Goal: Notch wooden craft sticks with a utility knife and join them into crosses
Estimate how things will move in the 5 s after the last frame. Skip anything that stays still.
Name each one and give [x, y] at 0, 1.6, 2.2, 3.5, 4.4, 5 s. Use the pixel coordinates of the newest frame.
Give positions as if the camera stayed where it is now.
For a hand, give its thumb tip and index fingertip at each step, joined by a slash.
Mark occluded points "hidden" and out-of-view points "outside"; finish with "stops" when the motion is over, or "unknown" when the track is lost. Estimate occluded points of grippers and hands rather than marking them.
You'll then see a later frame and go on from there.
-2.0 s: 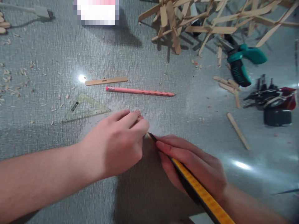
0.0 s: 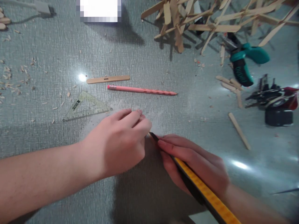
yellow and black utility knife: [196, 184] [253, 192] [256, 183] [198, 182] hidden [192, 111]
pale notched craft stick: [149, 133] [156, 117] [152, 121] [151, 123] [157, 113] [156, 124]
left hand: [142, 133]/[133, 140] [147, 143]/[149, 138] [142, 133]/[143, 129] [149, 145]/[143, 144] [144, 118]/[146, 117] [148, 133]/[148, 133]
right hand: [165, 153]/[155, 146] [181, 150]/[177, 151] [180, 143]/[177, 139] [165, 148]/[155, 145] unknown

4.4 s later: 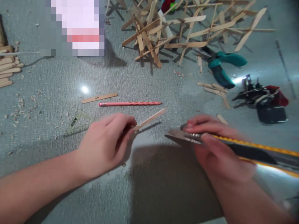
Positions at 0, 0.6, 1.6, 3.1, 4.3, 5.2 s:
yellow and black utility knife: hidden [176, 119] [186, 119] [186, 119] [186, 119] [168, 104]
pale notched craft stick: [142, 124] [144, 133] [145, 156] [150, 153] [135, 142] [139, 151]
darker slotted craft stick: [99, 98] [99, 98] [99, 98] [99, 98] [98, 98] [132, 115]
left hand: [131, 130]/[134, 129] [135, 143]/[135, 143] [145, 163]/[135, 158] [142, 152]/[139, 149] [126, 143]/[127, 141] [133, 154]/[131, 152]

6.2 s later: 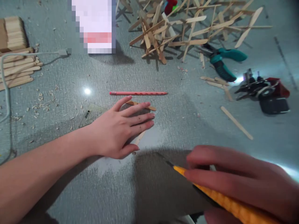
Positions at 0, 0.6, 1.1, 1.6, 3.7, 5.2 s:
yellow and black utility knife: [220, 200] [208, 186] [197, 171] [191, 177] [182, 180] [181, 183]
right hand: [213, 209]/[185, 179] [167, 157]/[161, 161] [154, 145]/[146, 145] [153, 149]/[145, 150] [150, 152]/[142, 153] [149, 151]/[144, 160]

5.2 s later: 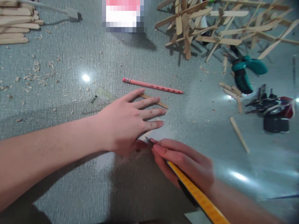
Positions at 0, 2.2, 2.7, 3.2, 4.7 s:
yellow and black utility knife: [192, 189] hidden [193, 186] hidden [214, 109]
pale notched craft stick: [145, 136] [144, 136] [146, 136] [146, 135] [159, 94]
left hand: [146, 144]/[161, 126] [144, 143]/[162, 125] [144, 144]/[162, 127] [144, 146]/[162, 129] [157, 104]/[159, 92]

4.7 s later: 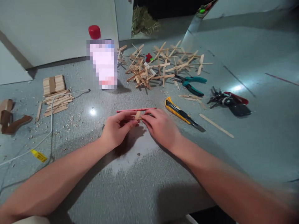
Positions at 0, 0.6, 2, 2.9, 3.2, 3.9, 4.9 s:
pale notched craft stick: [137, 116] [138, 118] [140, 123] [140, 125] [140, 126] [142, 128] [144, 123]
darker slotted craft stick: [145, 118] [151, 129] [148, 128] [148, 129] [147, 130] [148, 132] [150, 127]
left hand: [137, 121]/[138, 115] [141, 124]/[139, 115] [141, 127]/[141, 123] [141, 128]/[140, 124] [141, 128]/[140, 125] [143, 130]/[144, 128] [144, 128]/[144, 123]
right hand: [144, 120]/[140, 121] [157, 127]/[152, 125] [154, 129]/[148, 131] [153, 128]/[148, 134] [153, 130]/[148, 138] [155, 130]/[151, 138] [156, 124]/[151, 123]

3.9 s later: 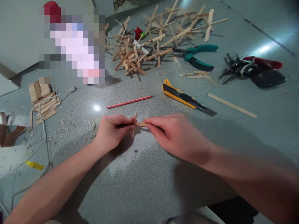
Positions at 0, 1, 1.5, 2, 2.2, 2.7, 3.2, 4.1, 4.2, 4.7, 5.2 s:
pale notched craft stick: [134, 124] [135, 118] [141, 135] [153, 134] [152, 144] [159, 150] [167, 127] [142, 109] [142, 113] [135, 112] [140, 115]
darker slotted craft stick: [146, 125] [149, 119] stops
plain wooden craft stick: hidden hidden hidden [48, 108] [46, 106] [69, 102] [144, 127] [179, 111] [171, 110] [156, 117] [156, 121]
left hand: [135, 126]/[136, 124] [135, 125]/[135, 118] [127, 122]/[127, 129] [54, 114]/[48, 111] [50, 114]/[48, 114] [73, 112]/[76, 114] [160, 133]/[150, 134] [147, 117]/[149, 112] [147, 117]/[151, 111] [138, 114]/[141, 108] [145, 120]/[146, 111]
right hand: [147, 126]/[144, 135] [149, 117]/[145, 117] [147, 134]/[146, 139] [148, 140]/[148, 131] [152, 144]/[154, 131] [162, 152]/[160, 135] [162, 133]/[164, 121] [200, 87]/[210, 86] [183, 95]/[192, 82] [158, 120]/[157, 114] [154, 123]/[149, 125]

